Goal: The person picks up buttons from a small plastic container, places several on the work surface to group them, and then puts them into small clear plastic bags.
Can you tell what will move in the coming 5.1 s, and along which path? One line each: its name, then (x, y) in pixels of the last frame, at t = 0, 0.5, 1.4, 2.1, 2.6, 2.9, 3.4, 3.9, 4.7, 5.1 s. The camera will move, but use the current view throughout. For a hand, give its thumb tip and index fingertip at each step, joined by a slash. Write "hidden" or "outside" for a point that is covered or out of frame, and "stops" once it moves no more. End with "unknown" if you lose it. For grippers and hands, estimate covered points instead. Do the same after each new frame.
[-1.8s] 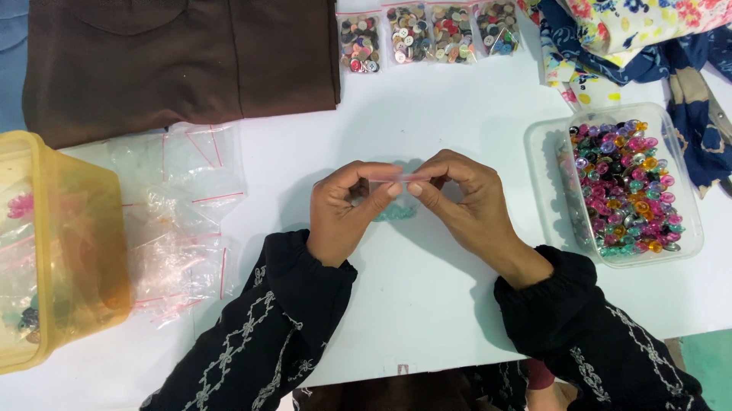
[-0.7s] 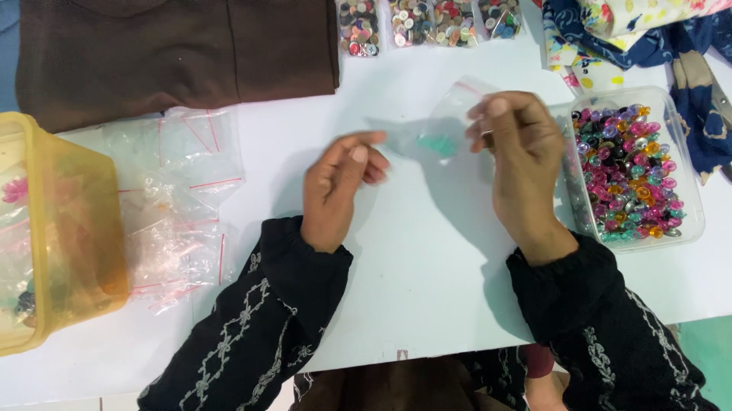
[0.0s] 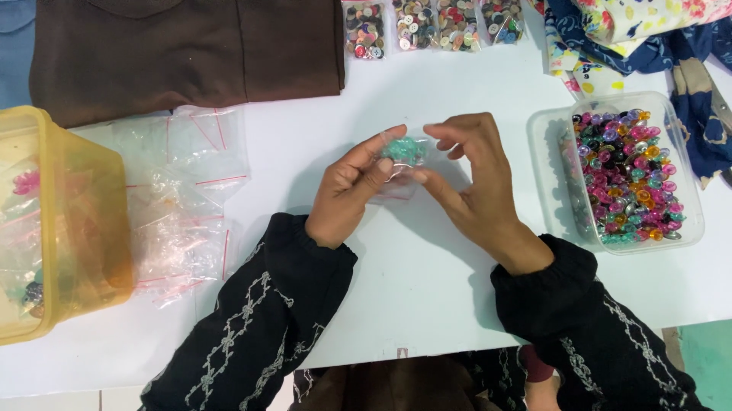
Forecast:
small clear zip bag of teal buttons: (400, 164) (450, 114) (420, 142) (406, 179) (409, 173) (406, 169) (379, 192) outside outside hidden
left hand: (392, 165)/(401, 129) (375, 159)/(386, 134) (407, 175)/(397, 141) (409, 181)/(403, 158) (397, 168)/(402, 158) (390, 162)/(387, 144) (362, 203)/(370, 198) outside outside (506, 233)/(520, 183)
right hand: (415, 167)/(428, 128) (464, 128)/(476, 120) (420, 158)/(427, 158) (414, 173)/(410, 167) (421, 164)/(412, 164) (428, 154)/(430, 150) (403, 170)/(412, 163) outside (279, 297)/(240, 276) (566, 228)/(557, 196)

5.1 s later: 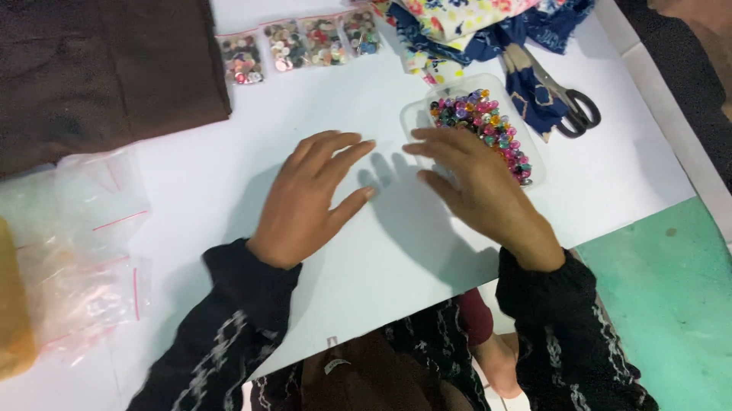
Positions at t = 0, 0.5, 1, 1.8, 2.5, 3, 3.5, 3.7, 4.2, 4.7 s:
teal button: hidden hidden hidden hidden hidden (467, 117) (352, 144) (316, 156) (324, 155) (334, 154)
black button: hidden hidden hidden hidden (514, 129) hidden hidden hidden hidden (332, 194)
left hand: (372, 188)/(371, 144) (461, 176)/(453, 170) (462, 175)/(456, 167) (464, 162)/(467, 154) (468, 139)/(470, 127) (465, 125)/(468, 116) (351, 150)/(351, 141) (313, 159)/(324, 149) (402, 141)/(419, 127) (431, 118)/(438, 127)
right hand: (419, 174)/(405, 149) (457, 139)/(445, 124) (473, 170)/(465, 146) (470, 123)/(463, 114) (512, 139)/(506, 124) (481, 150)/(471, 139) (393, 186)/(380, 177) (341, 197)/(332, 196) (474, 140)/(462, 131) (479, 165)/(472, 147)

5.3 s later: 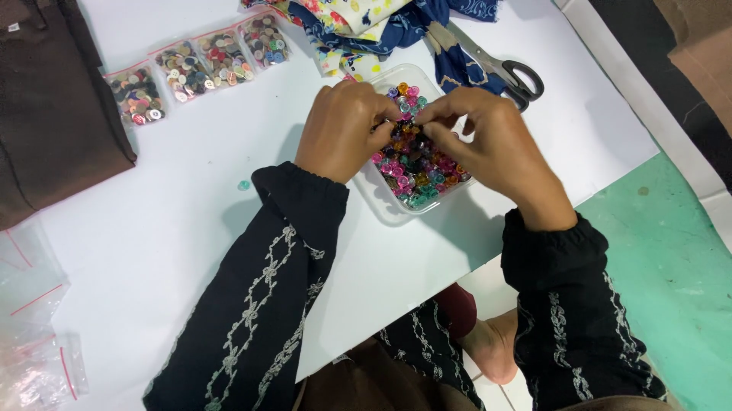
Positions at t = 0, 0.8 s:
left hand: (389, 125)/(394, 121) (386, 107)/(398, 101)

